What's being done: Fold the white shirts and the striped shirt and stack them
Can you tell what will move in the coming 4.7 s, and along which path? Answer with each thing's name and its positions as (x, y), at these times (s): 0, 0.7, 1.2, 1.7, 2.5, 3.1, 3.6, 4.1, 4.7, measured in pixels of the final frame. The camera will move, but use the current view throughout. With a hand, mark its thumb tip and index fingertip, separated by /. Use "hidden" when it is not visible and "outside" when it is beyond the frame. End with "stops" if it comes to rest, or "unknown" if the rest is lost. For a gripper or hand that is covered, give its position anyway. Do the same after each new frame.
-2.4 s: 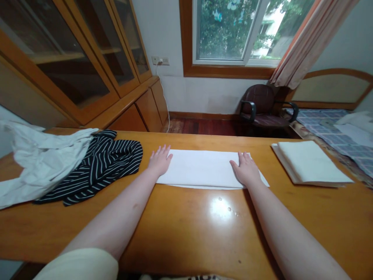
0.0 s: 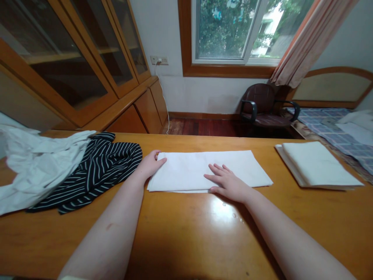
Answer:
white shirt: (207, 170) (215, 168) (224, 169) (224, 169) (217, 175) (210, 174) stops
left hand: (166, 159)/(161, 152) (183, 163)/(170, 141) (206, 204)/(212, 174) (192, 170)/(195, 155) (194, 173)/(195, 159) (193, 175)/(195, 166) (197, 175)/(198, 160) (197, 170)/(196, 159) (193, 165)/(192, 160)
right hand: (210, 191)/(205, 176) (208, 194)/(204, 176) (214, 172)/(218, 158) (211, 184)/(213, 158) (218, 178)/(212, 169) (219, 172)/(215, 164) (216, 182)/(214, 175) (220, 177)/(224, 180) (222, 170)/(225, 174)

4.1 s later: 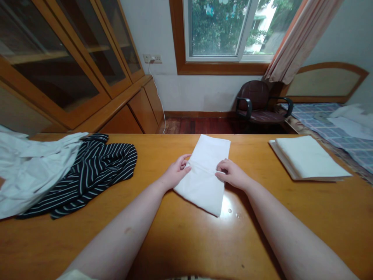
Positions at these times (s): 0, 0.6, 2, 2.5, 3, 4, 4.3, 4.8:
left hand: (193, 168)/(192, 157) (188, 164)/(188, 158) (203, 183)/(205, 168) (203, 184)/(205, 167) (202, 180)/(200, 164) (193, 168)/(191, 171) (196, 171)/(198, 167) (206, 186)/(205, 168)
right hand: (215, 174)/(220, 177) (218, 167)/(221, 171) (219, 166)/(218, 162) (200, 195)/(205, 166) (207, 202)/(208, 168) (222, 165)/(222, 167) (220, 167)/(221, 168) (208, 181)/(206, 165)

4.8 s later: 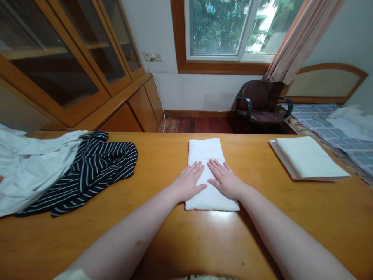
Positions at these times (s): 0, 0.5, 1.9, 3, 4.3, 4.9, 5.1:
white shirt: (209, 174) (208, 174) (216, 163) (213, 165) (206, 157) stops
left hand: (207, 186)/(205, 167) (195, 174)/(199, 164) (194, 177)/(198, 166) (192, 173)/(199, 163) (187, 161)/(188, 164) (189, 162)/(191, 163) (187, 159)/(189, 162)
right hand: (208, 180)/(207, 164) (210, 178)/(211, 163) (219, 165)/(223, 154) (216, 169)/(219, 156) (221, 171)/(216, 167) (223, 164)/(220, 164) (221, 163)/(221, 166)

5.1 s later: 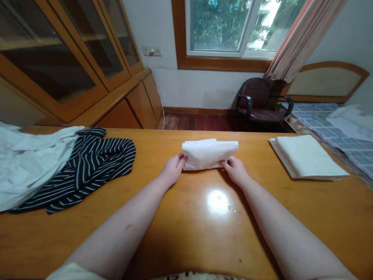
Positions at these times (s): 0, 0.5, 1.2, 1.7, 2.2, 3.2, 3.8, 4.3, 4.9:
white shirt: (207, 154) (205, 153) (203, 161) (208, 184) (212, 203) (210, 200) (207, 194) (205, 187) (205, 187)
left hand: (186, 156)/(188, 160) (192, 161)/(190, 157) (185, 159)/(184, 150) (192, 165)/(197, 159) (193, 168)/(197, 168) (205, 183)/(207, 169) (208, 179)/(200, 160) (189, 160)/(191, 155) (187, 162)/(190, 159)
right hand: (220, 161)/(220, 164) (219, 160)/(219, 162) (221, 159)/(223, 158) (218, 163)/(215, 160) (216, 165)/(212, 163) (210, 172)/(205, 163) (209, 168)/(210, 158) (207, 170)/(208, 157) (196, 197)/(203, 162)

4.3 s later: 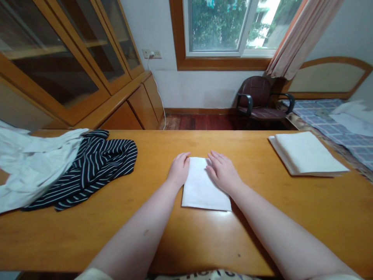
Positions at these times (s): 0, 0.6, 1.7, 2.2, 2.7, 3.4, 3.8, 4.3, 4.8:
left hand: (188, 159)/(191, 154) (186, 160)/(190, 158) (193, 162)/(188, 162) (191, 160)/(189, 156) (190, 159)/(189, 158) (190, 159)/(189, 156) (190, 159)/(190, 157) (202, 174)/(204, 159) (198, 203)/(200, 161)
right hand: (206, 168)/(207, 156) (196, 194)/(202, 161) (196, 181)/(197, 161) (212, 161)/(210, 153) (224, 154)/(223, 161) (220, 154)/(219, 155) (205, 170)/(203, 156) (202, 177)/(203, 157) (213, 194)/(208, 157)

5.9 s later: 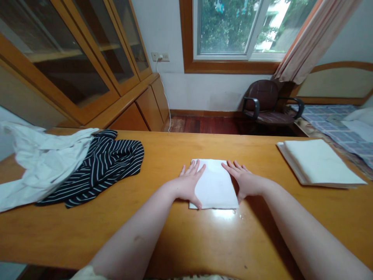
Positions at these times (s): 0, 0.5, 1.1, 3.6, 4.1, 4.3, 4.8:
white shirt: (213, 184) (212, 183) (212, 200) (348, 154) (334, 156) (330, 157) (330, 157)
left hand: (204, 206)/(205, 165) (190, 159)/(192, 156) (201, 173)/(206, 169) (198, 161)/(197, 158) stops
right hand: (238, 203)/(224, 164) (222, 170)/(224, 170) (216, 177)/(220, 175) (363, 163)/(355, 153) unknown

